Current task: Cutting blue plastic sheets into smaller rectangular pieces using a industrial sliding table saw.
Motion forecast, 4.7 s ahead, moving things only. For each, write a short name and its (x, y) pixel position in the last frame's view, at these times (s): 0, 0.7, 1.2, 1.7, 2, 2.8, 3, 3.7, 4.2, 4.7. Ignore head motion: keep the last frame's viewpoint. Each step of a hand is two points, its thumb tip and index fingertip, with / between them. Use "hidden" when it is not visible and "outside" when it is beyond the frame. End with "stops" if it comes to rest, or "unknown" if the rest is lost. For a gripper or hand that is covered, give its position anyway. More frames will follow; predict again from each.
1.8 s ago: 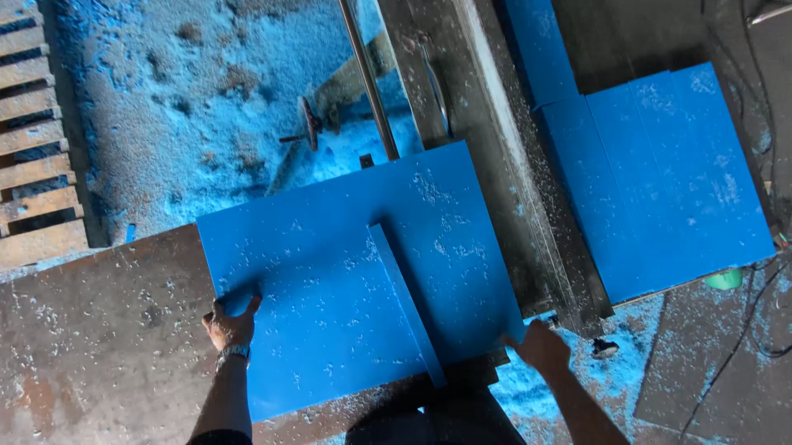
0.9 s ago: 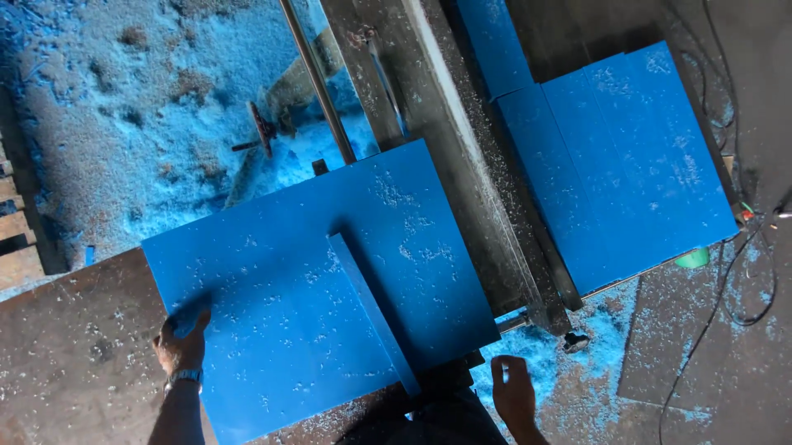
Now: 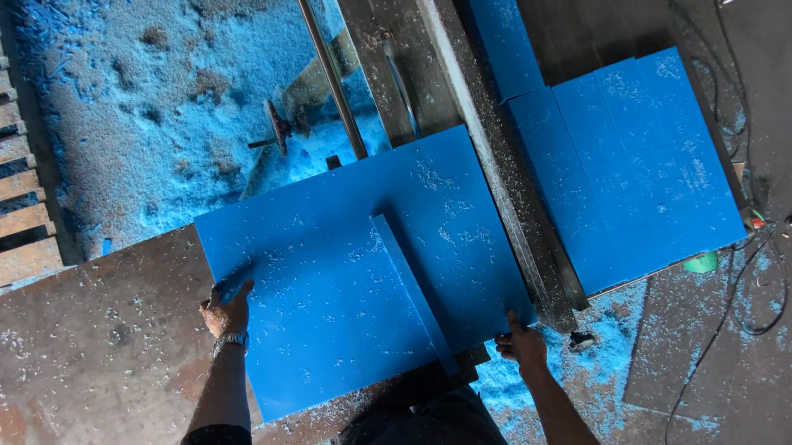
large blue plastic sheet: (364, 272) (374, 272) (373, 273) (361, 256) (362, 250) (366, 244) (365, 240) (362, 214) (346, 190) (327, 147)
blue push stick: (416, 294) (416, 294) (419, 300) (560, 412) (598, 416) (568, 375) (566, 369) (558, 337) (547, 315) (531, 267)
rusty metal sliding saw table: (124, 340) (124, 340) (124, 340) (124, 340) (124, 340) (142, 358) (144, 345) (142, 319) (124, 298) (117, 247)
left hand: (250, 283)/(229, 288) (264, 292)/(235, 291) (393, 367)/(365, 320) (393, 359)/(363, 313) (392, 355)/(364, 308) (387, 344)/(362, 297) (387, 342)/(363, 292) (378, 319)/(356, 264) (368, 297)/(341, 242) (353, 256)/(326, 201)
right hand: (511, 314)/(504, 339) (530, 319)/(522, 331) (446, 347)/(460, 333) outside outside (581, 432)/(589, 430) (582, 423)/(581, 425) (579, 388)/(585, 397) (565, 378)/(580, 385) (549, 333)/(566, 336)

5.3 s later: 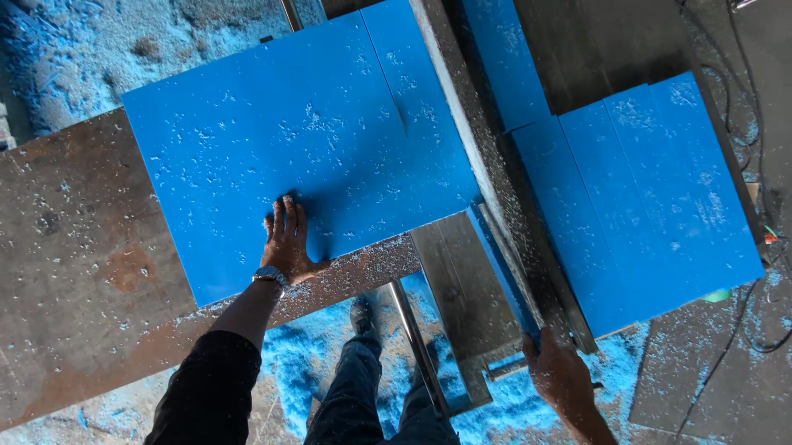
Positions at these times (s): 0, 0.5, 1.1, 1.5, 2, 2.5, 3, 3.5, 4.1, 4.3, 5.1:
large blue plastic sheet: (302, 151) (289, 96) (252, 55) (238, 29) (214, 17) (215, 14) (219, 16) (206, 14) stops
blue push stick: (504, 274) (480, 209) (448, 132) (425, 70) (337, 37) (258, 7) stops
cut blue plastic strip: hidden hidden (385, 17) outside outside outside outside outside (532, 30) (529, 43) (533, 62)
rusty metal sliding saw table: (87, 262) (74, 197) (64, 134) (54, 103) (30, 73) (45, 32) stops
left hand: (330, 262)/(299, 207) (316, 209)/(285, 151) (298, 158)/(268, 99) (280, 131)/(247, 77) (267, 105)/(231, 60) (265, 82)/(234, 26) (276, 90)/(232, 28) (265, 93)/(227, 33) (259, 96)/(220, 35) stops
right hand: (527, 344)/(541, 350) (504, 273)/(520, 280) (467, 197)/(485, 205) (444, 133)/(462, 141) (354, 104)/(369, 113) outside outside outside outside (519, 8)/outside (525, 17)/outside

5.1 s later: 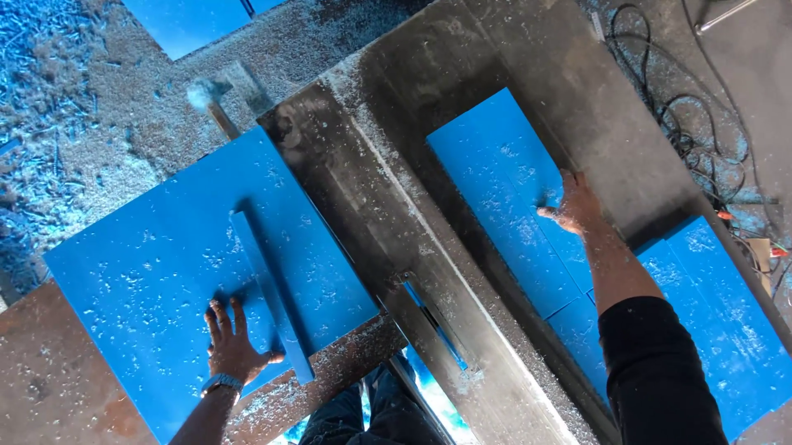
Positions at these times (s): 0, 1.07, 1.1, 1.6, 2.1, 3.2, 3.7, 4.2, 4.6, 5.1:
large blue plastic sheet: (213, 287) (261, 348) (266, 352) (320, 406) outside outside outside outside outside outside
cut blue plastic strip: (538, 194) (553, 151) stops
rusty metal sliding saw table: (52, 383) outside outside outside outside outside stops
left hand: (286, 356)/(234, 300) (332, 419)/(282, 363) (335, 423)/(284, 368) outside outside outside outside outside outside outside
right hand: (542, 213)/(561, 171) outside outside (462, 443)/(465, 431) outside outside outside outside outside outside

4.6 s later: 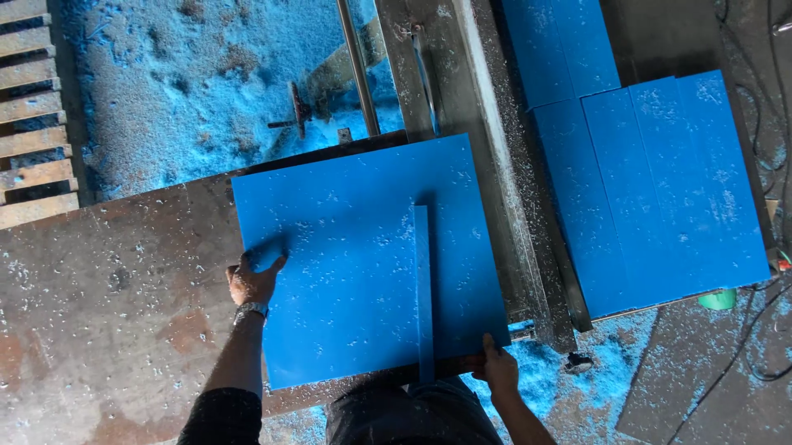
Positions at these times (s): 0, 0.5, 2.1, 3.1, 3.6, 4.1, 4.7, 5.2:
large blue plastic sheet: (370, 261) (396, 255) (375, 235) (379, 241) (380, 236) (380, 231) (375, 209) (366, 165)
blue push stick: (423, 294) (423, 294) (510, 398) (538, 399) (538, 393) (537, 387) (533, 367) (525, 323)
rusty metal sliding saw table: (130, 319) (130, 319) (130, 319) (137, 319) (137, 313) (137, 307) (132, 281) (128, 228)
left hand: (283, 261)/(250, 256) (304, 256)/(277, 254) (366, 340)/(341, 290) (366, 347)/(344, 293) (360, 345)/(345, 286) (365, 341)/(345, 281) (358, 324)/(340, 259) (349, 278)/(329, 215)
right hand: (487, 338)/(482, 356) (517, 325)/(507, 342) outside outside unknown

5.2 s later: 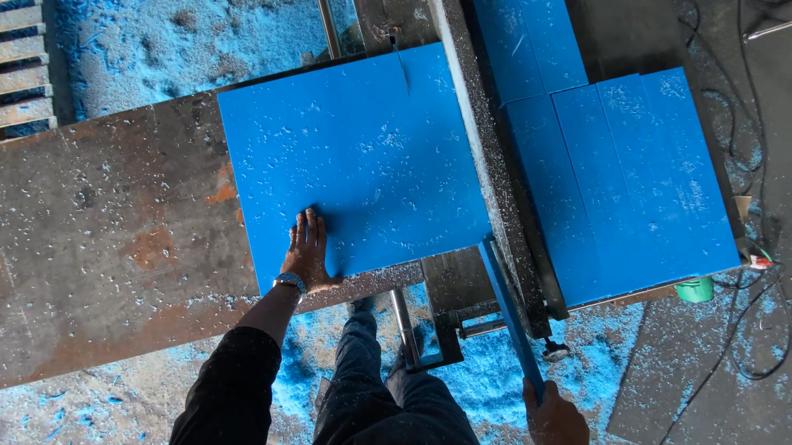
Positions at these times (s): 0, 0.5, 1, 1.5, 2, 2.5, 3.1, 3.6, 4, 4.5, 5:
large blue plastic sheet: (354, 168) (346, 110) (335, 76) (324, 30) (325, 40) (325, 44) (326, 42) (304, 36) (299, 28) outside outside
blue push stick: (512, 319) (504, 248) (489, 204) (468, 142) (483, 171) (486, 180) (473, 158) (469, 145) (459, 120) (442, 48) outside
cut blue plastic strip: hidden hidden hidden hidden hidden hidden hidden (414, 23) (406, 8) outside outside
rusty metal sliding saw table: (121, 232) (118, 177) (112, 139) (108, 92) (112, 99) (104, 110) (113, 110) (113, 100) (111, 97) (108, 65) (100, 41)
left hand: (340, 279)/(319, 218) (335, 229)/(312, 163) (324, 194)/(300, 126) (313, 147)/(290, 78) (319, 151)/(293, 86) (320, 153)/(291, 91) (318, 157)/(294, 91) (314, 148)/(291, 82) (311, 138)/(286, 71) (301, 92)/(274, 29) (281, 55)/outside
right hand: (526, 385)/(542, 403) (518, 317)/(534, 337) (508, 278)/(526, 289) (486, 212)/(500, 233) (502, 240)/(521, 251) (504, 248)/(524, 268) (486, 228)/(504, 245) (487, 213)/(505, 231) (478, 189)/(498, 205) (462, 112)/(480, 135) (447, 38)/(462, 62)

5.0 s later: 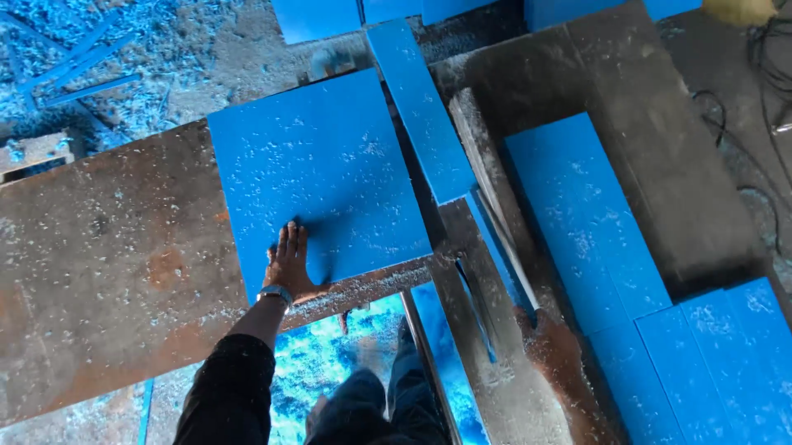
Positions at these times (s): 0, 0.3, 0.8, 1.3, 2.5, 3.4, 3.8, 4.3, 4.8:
large blue plastic sheet: (318, 185) (315, 173) (314, 173) (316, 169) (297, 168) (283, 159) (287, 163) (302, 165) (317, 176)
blue push stick: (500, 260) (470, 234) (339, 184) (336, 178) stops
cut blue plastic strip: (420, 111) (418, 91) (418, 91) (416, 89) (621, 129) (655, 145) (656, 148) (658, 160) (619, 132)
rusty metal sliding saw table: (130, 257) (128, 250) (154, 202) (154, 202) (154, 202) (154, 202) (154, 202) (136, 233) (106, 257)
left hand: (330, 287)/(301, 229) (328, 272)/(298, 217) (328, 231)/(295, 179) (326, 221)/(300, 156) (317, 214)/(285, 169) (299, 233)/(268, 195) (302, 234)/(269, 199) (318, 230)/(285, 204) (325, 240)/(290, 216)
right hand: (520, 315)/(534, 329) (493, 301)/(504, 317) (358, 238)/(376, 230) (395, 98)/(426, 67) (616, 156)/(647, 99) (656, 165)/(681, 130) (659, 192)/(683, 147) (669, 186)/(702, 169) (481, 303)/(480, 285)

